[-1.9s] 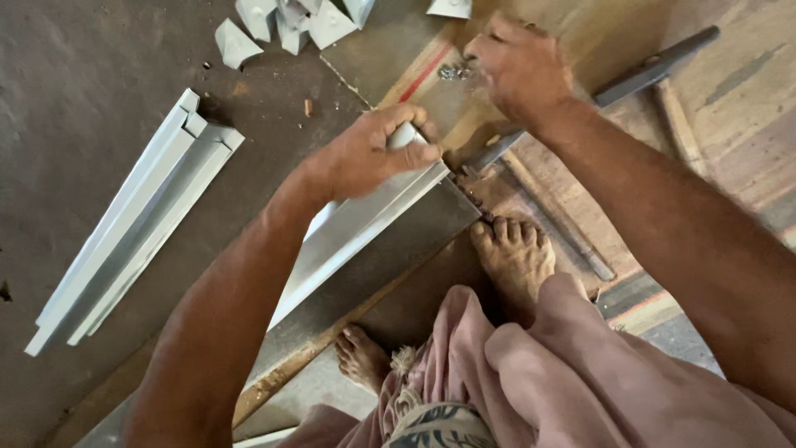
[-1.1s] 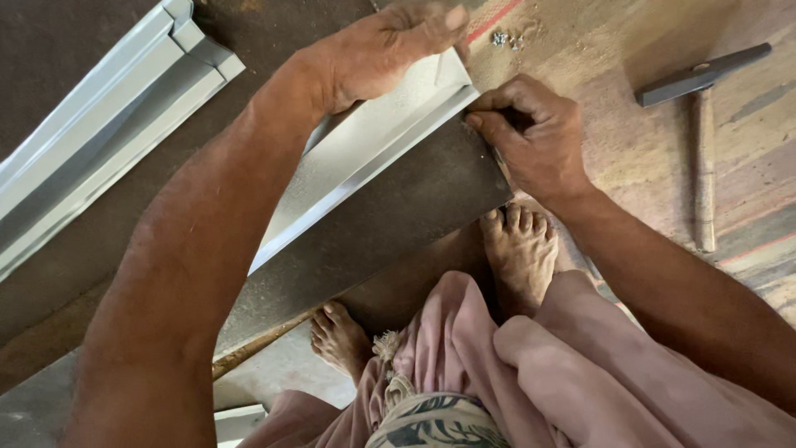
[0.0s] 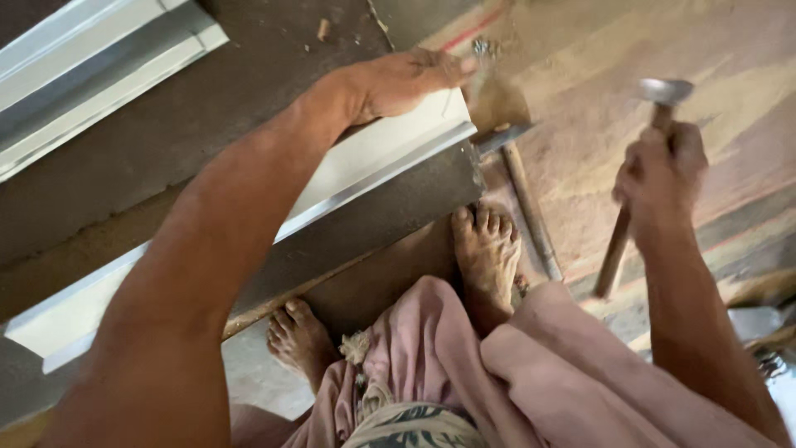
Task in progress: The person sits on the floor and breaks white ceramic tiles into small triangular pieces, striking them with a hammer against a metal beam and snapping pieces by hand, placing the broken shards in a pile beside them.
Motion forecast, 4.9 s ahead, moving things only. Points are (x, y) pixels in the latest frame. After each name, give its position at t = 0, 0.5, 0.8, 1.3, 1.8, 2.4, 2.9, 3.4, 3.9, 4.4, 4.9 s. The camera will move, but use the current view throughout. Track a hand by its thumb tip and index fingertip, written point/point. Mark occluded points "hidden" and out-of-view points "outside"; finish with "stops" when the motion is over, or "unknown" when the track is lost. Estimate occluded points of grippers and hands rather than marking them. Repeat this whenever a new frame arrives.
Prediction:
long white folded metal channel: (284, 219) (232, 228) (232, 227) (230, 230) (230, 229) (225, 223) (226, 224) (219, 226) (277, 289) (295, 267) (291, 276)
large hammer with pale wooden handle: (649, 156) (693, 219) (568, 162) (527, 158) (556, 167) (556, 126) (617, 118) (610, 126) (621, 126) stops
left hand: (474, 67)/(466, 104) (477, 66)/(481, 64) (475, 60)/(472, 80) (477, 62)/(479, 92) (474, 65)/(476, 69) (472, 51)/(475, 67) (471, 55)/(474, 63) (485, 66)/(479, 56) (425, 214)/(473, 151) (430, 196)/(451, 142) (427, 207)/(447, 137)
right hand: (642, 141)/(657, 133) (503, 203)/(511, 205) (556, 208)/(569, 214) (542, 218)/(558, 213) (562, 207)/(576, 213) (506, 196)/(515, 193) (612, 194)/(599, 177) (585, 170)/(575, 194) (508, 67)/(510, 41) (523, 100)/(529, 99) (479, 193)/(483, 183)

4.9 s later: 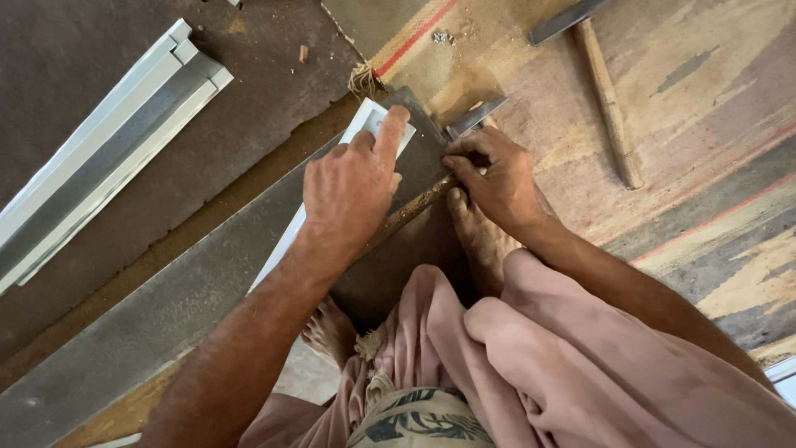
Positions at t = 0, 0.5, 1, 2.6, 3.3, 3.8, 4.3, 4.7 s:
long white folded metal channel: (281, 246) (359, 336) (357, 258) (318, 274) (317, 276) (317, 278) (314, 278) (308, 273)
large hammer with pale wooden handle: (601, 75) (601, 75) (601, 75) (540, 177) (648, 195) (791, 257) (576, 207) (636, 124)
left hand: (398, 178)/(395, 109) (465, 260)/(468, 193) (459, 194)/(450, 135) (446, 185)/(452, 121) (447, 186)/(448, 122) (448, 187)/(446, 119) (448, 183)/(445, 117) (438, 198)/(444, 140)
right hand: (453, 161)/(455, 151) (505, 214)/(473, 215) (455, 152)/(437, 156) (551, 207)/(574, 202) (618, 223)/(610, 224) (670, 204)/(671, 229) (575, 188)/(581, 184) (608, 166)/(625, 157)

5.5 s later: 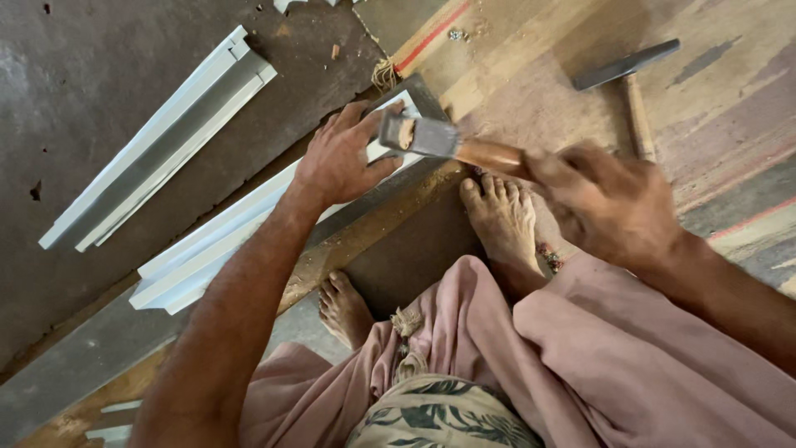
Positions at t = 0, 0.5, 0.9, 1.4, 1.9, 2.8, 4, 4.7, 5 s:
long white folded metal channel: (267, 212) (271, 207) (275, 198) (294, 206) (357, 245) (374, 211) outside (296, 204) (282, 196)
small hammer with dark wooden handle: (504, 159) (498, 154) (508, 136) (543, 114) stops
left hand: (397, 164)/(392, 106) (398, 162)/(397, 103) (399, 160)/(393, 102) (389, 150)/(390, 135) (428, 154)/(443, 163) (409, 66)/(462, 114) outside (158, 301)/(133, 324) (139, 195)/(108, 180)
right hand: (545, 176)/(537, 143) (509, 181)/(514, 146) (515, 168)/(522, 144) (471, 144)/(484, 101) (480, 142)/(488, 110) (468, 91)/(503, 38) (382, 182)/(378, 83) (407, 161)/(384, 130) (410, 146)/(401, 98)

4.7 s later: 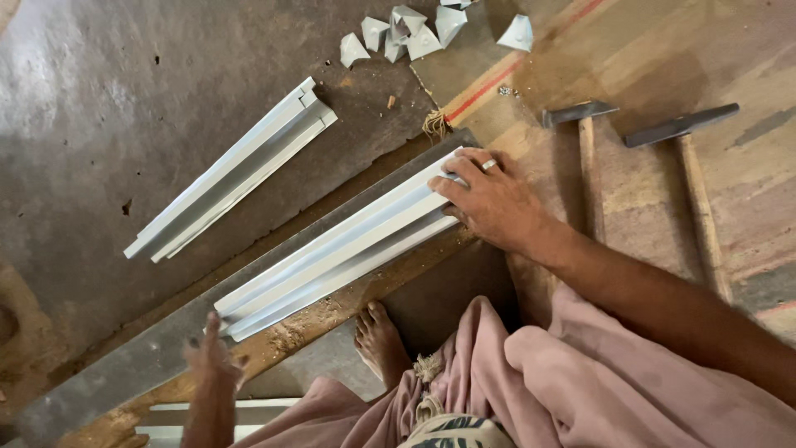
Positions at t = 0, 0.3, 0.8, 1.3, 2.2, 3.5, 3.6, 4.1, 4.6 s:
long white folded metal channel: (348, 246) (337, 240) (348, 215) (348, 215) (367, 213) (388, 208) stops
small white triangular corner piece: hidden hidden hidden outside (542, 159) (512, 155) (513, 154) (511, 153) (509, 146)
left hand: (216, 317)/(193, 335) (214, 224)/(191, 209) (404, 25)/outside (389, 7)/(393, 16) (474, 196)/(465, 137) (504, 179)/(503, 135) (505, 177)/(505, 133) (504, 176)/(504, 137) (513, 171)/(507, 132)
right hand: (454, 211)/(434, 182) (458, 199)/(453, 155) (572, 163)/(575, 147) (576, 145)/(578, 135) (530, 180)/(541, 145) (539, 161)/(523, 134) (543, 154)/(526, 133) (533, 163)/(522, 129) (510, 190)/(524, 121)

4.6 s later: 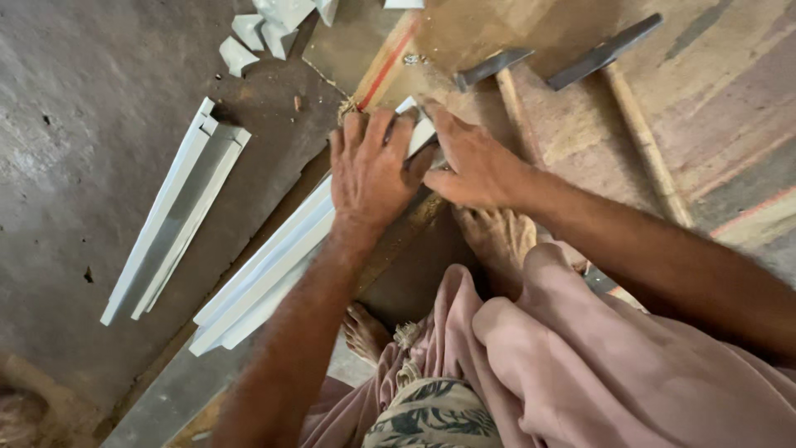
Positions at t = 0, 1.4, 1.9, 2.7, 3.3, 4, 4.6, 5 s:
long white folded metal channel: (311, 234) (321, 218) (312, 223) (298, 230) (297, 216) (258, 206) (274, 224) (281, 226)
large hammer with pale wooden handle: (634, 118) (634, 118) (634, 118) (634, 118) (634, 118) (634, 118) (634, 118) (640, 95)
small hammer with dark wooden handle: (520, 122) (511, 162) (507, 132) (515, 121) stops
small white triangular corner piece: (422, 127) (424, 134) (417, 133) (415, 136) (379, 118) (345, 96) (383, 125) (389, 124)
left hand: (432, 155)/(411, 116) (429, 154)/(408, 118) (424, 155)/(404, 122) (426, 157)/(417, 109) (393, 120)/(398, 127) (326, 64)/(370, 91) (373, 97)/(405, 125) (381, 93)/(409, 122)
right hand: (435, 174)/(431, 94) (521, 176)/(515, 177) (509, 151)/(502, 167) (460, 150)/(427, 127) (430, 67)/(434, 53) (389, 138)/(396, 129) (537, 106)/(541, 93) (638, 107)/(663, 101)

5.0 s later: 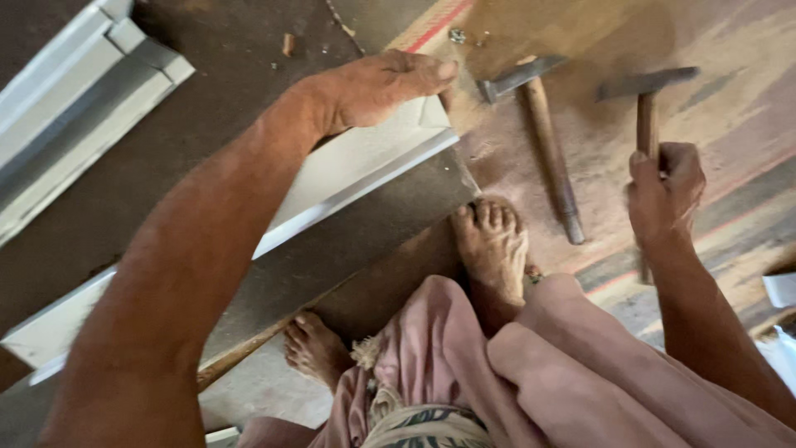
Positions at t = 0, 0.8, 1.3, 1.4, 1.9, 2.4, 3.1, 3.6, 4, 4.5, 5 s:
long white folded metal channel: (267, 224) (235, 233) (231, 239) (231, 240) (218, 243) (206, 241) (211, 238) (199, 255) (237, 326) (259, 284) (266, 296)
large hammer with pale wooden handle: (648, 143) (633, 143) (573, 185) (518, 165) (537, 162) (795, 227) (622, 91) (649, 88) (673, 38) stops
small white triangular corner piece: (433, 113) (432, 107) (434, 109) (432, 107) (433, 104) (437, 93) (438, 91) (434, 107) (423, 165) (403, 137) (407, 146)
left hand: (452, 76)/(444, 115) (447, 70)/(447, 97) (451, 70)/(457, 99) (451, 71)/(456, 91) (449, 69)/(449, 89) (439, 33)/(448, 69) (444, 36)/(449, 62) (460, 65)/(453, 55) (415, 221)/(453, 164) (408, 194)/(423, 134) (411, 209)/(420, 138)
right hand: (642, 153)/(659, 152) (617, 170)/(627, 181) (545, 200)/(547, 185) (544, 197)/(549, 187) (546, 201)/(571, 196) (661, 179)/(662, 143) (567, 188)/(568, 161) (587, 164)/(606, 136) (501, 49)/(497, 24) (503, 30)/(507, 15) (461, 191)/(469, 181)

